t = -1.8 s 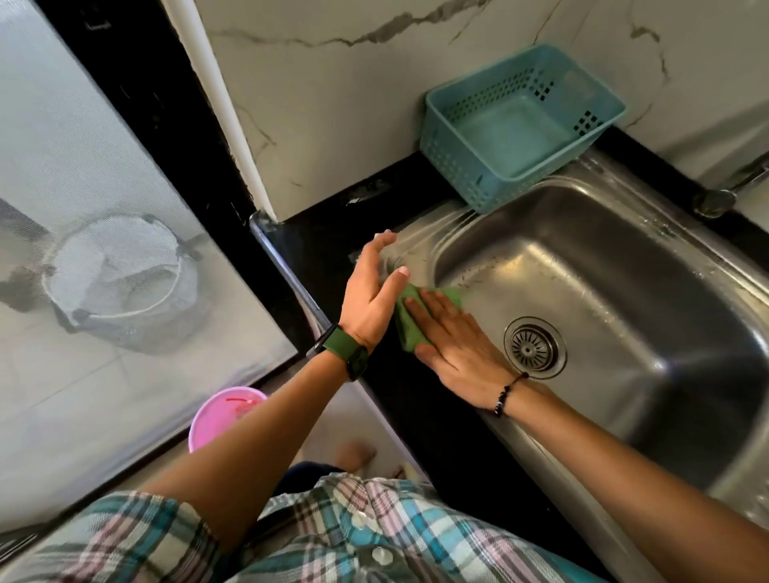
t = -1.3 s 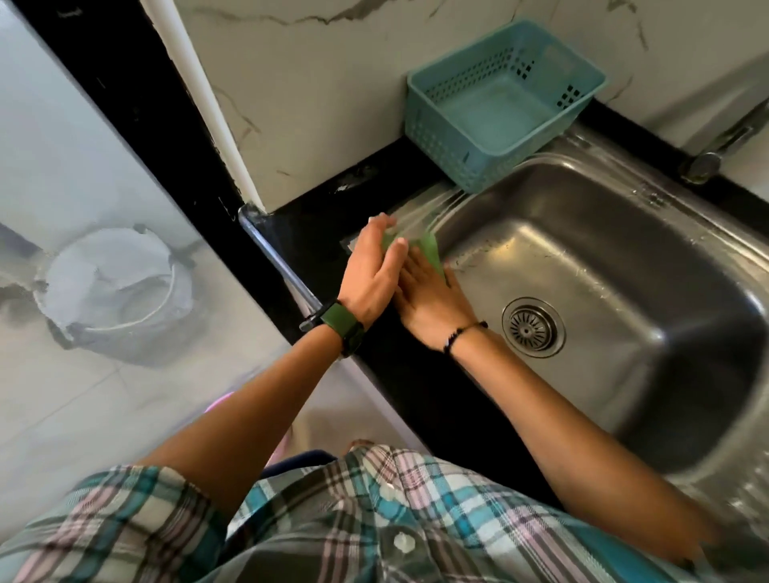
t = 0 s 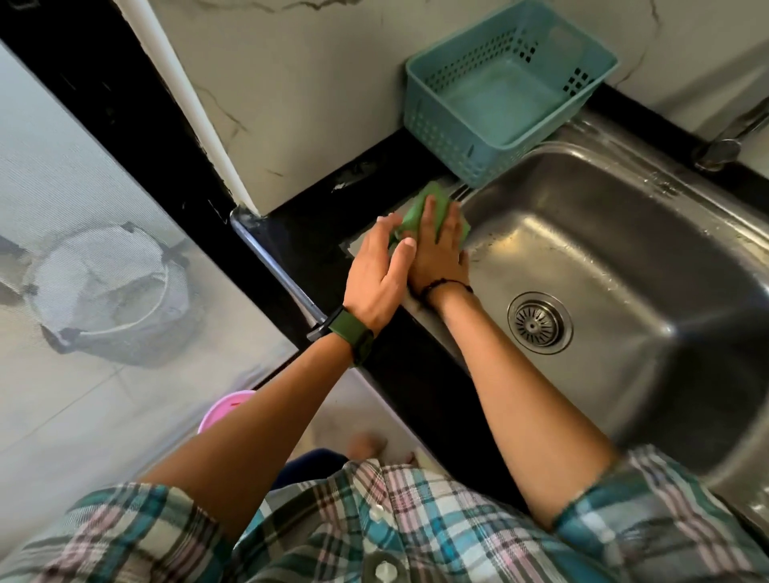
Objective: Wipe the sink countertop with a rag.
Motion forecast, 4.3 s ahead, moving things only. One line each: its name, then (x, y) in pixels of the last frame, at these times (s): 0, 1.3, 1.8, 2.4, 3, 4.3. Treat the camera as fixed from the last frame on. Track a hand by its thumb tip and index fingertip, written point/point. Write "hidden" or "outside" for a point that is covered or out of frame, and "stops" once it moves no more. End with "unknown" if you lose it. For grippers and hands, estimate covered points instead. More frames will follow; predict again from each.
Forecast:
green rag: (434, 215) (573, 433) (465, 346) (714, 549) (630, 469) outside
left hand: (411, 239)/(404, 216) (509, 290)/(511, 299) (506, 294)/(525, 306) (609, 382)/(608, 393) (693, 432)/(692, 437) outside
right hand: (402, 232)/(431, 198) (576, 462)/(565, 414) (448, 347)/(459, 316) (681, 563)/(706, 533) (614, 487)/(611, 449) outside

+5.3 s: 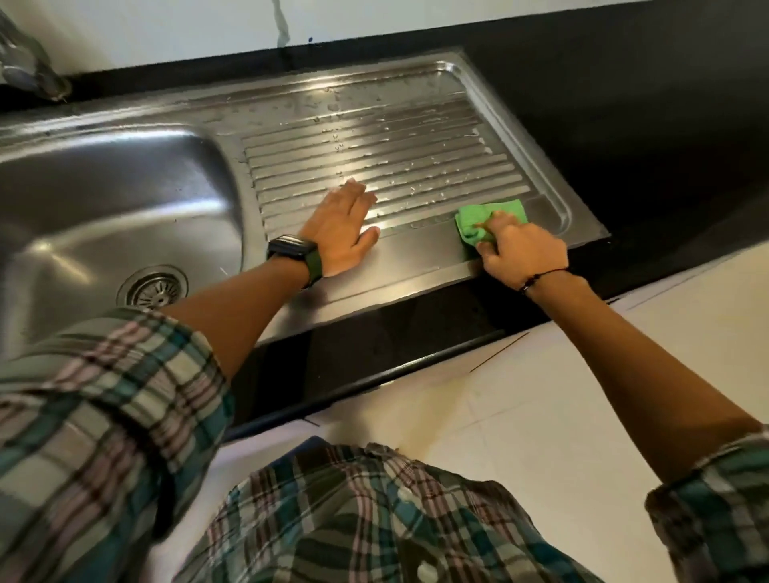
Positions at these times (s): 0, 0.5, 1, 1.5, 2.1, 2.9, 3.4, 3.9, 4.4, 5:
green rag: (490, 221) (412, 227) (490, 203) (398, 268) (374, 277) (466, 240) (522, 193) (554, 179) (516, 167) (520, 177)
left hand: (375, 229)/(371, 196) (371, 219)/(372, 194) (367, 217)/(374, 201) (371, 217)/(379, 200) (393, 212)/(409, 201) (453, 230)/(455, 204) (458, 233)/(452, 205) (475, 219)/(467, 187) (477, 201)/(459, 168) (395, 219)/(364, 188)
right hand: (480, 245)/(488, 225) (387, 245)/(398, 217) (499, 214)/(506, 194) (395, 284)/(405, 260) (348, 290)/(363, 286) (434, 260)/(455, 230) (511, 205)/(519, 184) (561, 185)/(568, 146) (489, 175)/(501, 150) (495, 188)/(501, 164)

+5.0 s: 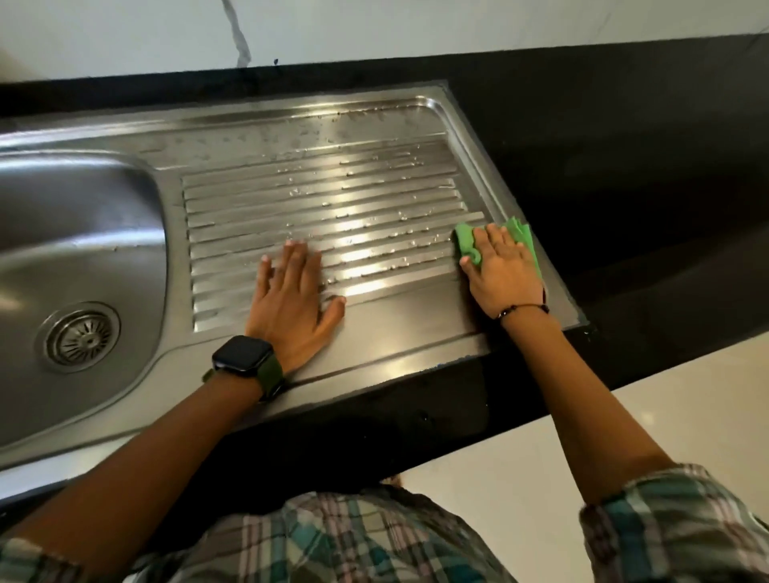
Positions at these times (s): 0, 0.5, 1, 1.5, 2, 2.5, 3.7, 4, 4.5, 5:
green rag: (495, 243) (350, 288) (488, 246) (216, 303) (327, 287) (199, 215) (199, 280) (202, 275) (194, 181) (230, 294)
left hand: (342, 295)/(315, 247) (286, 271)/(290, 255) (213, 297)/(199, 268) (147, 283)/(165, 261) (148, 280)/(159, 259) (139, 281)/(157, 255) (139, 283)/(135, 262) (144, 283)/(142, 254) (160, 282)/(148, 252) (166, 280)/(159, 250)
right hand: (466, 254)/(476, 224) (311, 310)/(322, 271) (481, 264)/(489, 240) (175, 348)/(161, 297) (302, 316)/(302, 272) (180, 242)/(185, 201) (181, 317)/(173, 274) (186, 305)/(171, 266) (178, 192)/(181, 165) (205, 335)/(195, 286)

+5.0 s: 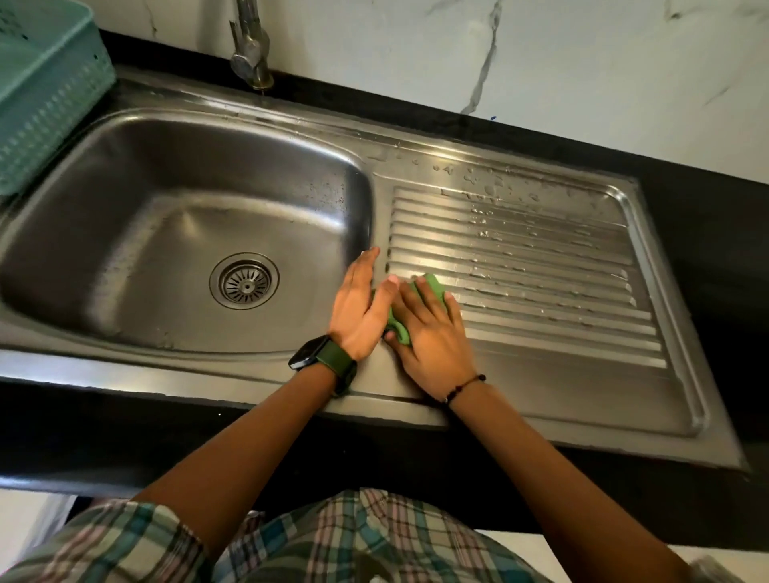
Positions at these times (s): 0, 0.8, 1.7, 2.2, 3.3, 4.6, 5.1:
green rag: (417, 303) (588, 325) (635, 336) (482, 297) (636, 309) (448, 273) (411, 262)
left hand: (392, 276)/(379, 246) (416, 272)/(406, 244) (440, 271)/(431, 241) (441, 257)/(439, 238) (422, 256)/(418, 236) (410, 239)/(415, 225) (396, 241)/(402, 229)
right hand: (386, 329)/(389, 284) (568, 337)/(578, 311) (637, 349)/(640, 323) (460, 306)/(469, 274) (629, 315)/(646, 315) (458, 258)/(482, 222) (401, 291)/(392, 245)

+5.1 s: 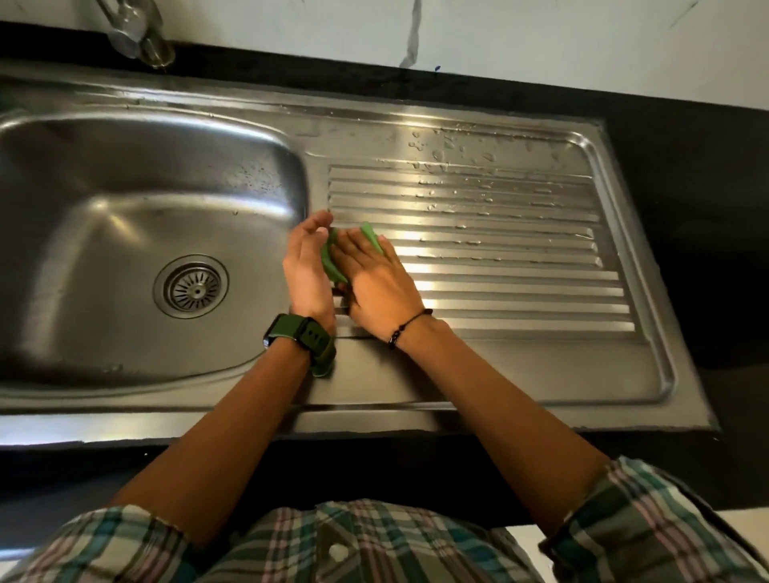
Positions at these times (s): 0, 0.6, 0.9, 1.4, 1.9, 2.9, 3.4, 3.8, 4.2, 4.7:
green rag: (351, 251) (567, 262) (590, 259) (352, 245) (593, 255) (361, 232) (366, 236) (489, 229) (357, 227) (476, 233)
left hand: (325, 233)/(334, 216) (345, 247)/(350, 223) (343, 247)/(351, 223) (328, 245)/(335, 222) (341, 246)/(345, 223) (336, 229)/(342, 202) stops
right hand: (344, 285)/(329, 235) (585, 301)/(568, 266) (579, 283)/(585, 256) (343, 278)/(332, 230) (606, 297)/(594, 250) (359, 256)/(357, 217) (342, 262)/(338, 216) (500, 260)/(491, 215) (331, 239)/(329, 207) (500, 270)/(478, 219)

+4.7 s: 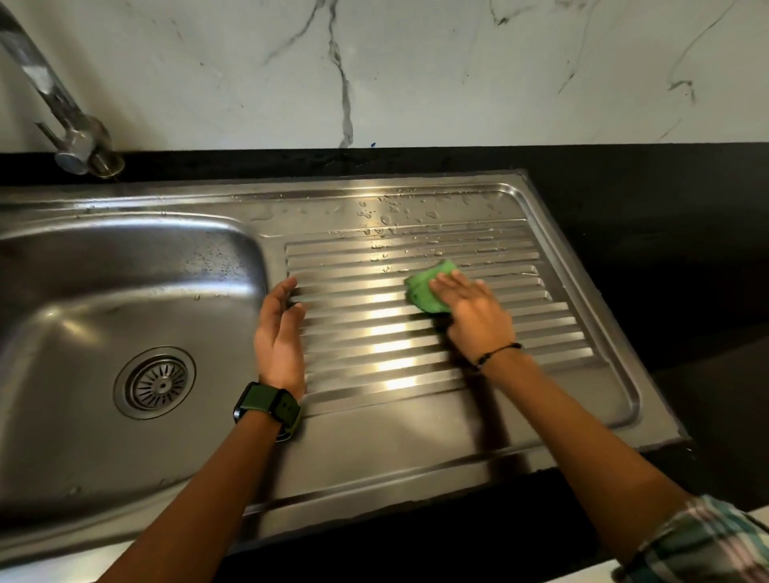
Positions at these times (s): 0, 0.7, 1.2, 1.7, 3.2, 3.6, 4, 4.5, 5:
green rag: (433, 287) (325, 291) (445, 282) (519, 273) (451, 265) (331, 277) (417, 275) (327, 281) (515, 262)
left hand: (298, 308)/(297, 278) (297, 306)/(296, 276) (305, 302)/(304, 274) (305, 303)/(306, 274) (309, 287)/(307, 258) (309, 287)/(301, 258) stops
right hand: (460, 319)/(432, 274) (294, 306)/(296, 275) (470, 313)/(443, 272) (522, 302)/(512, 268) (452, 293)/(444, 258) (308, 303)/(305, 266) (443, 304)/(415, 259) (310, 301)/(304, 265) (535, 292)/(516, 252)

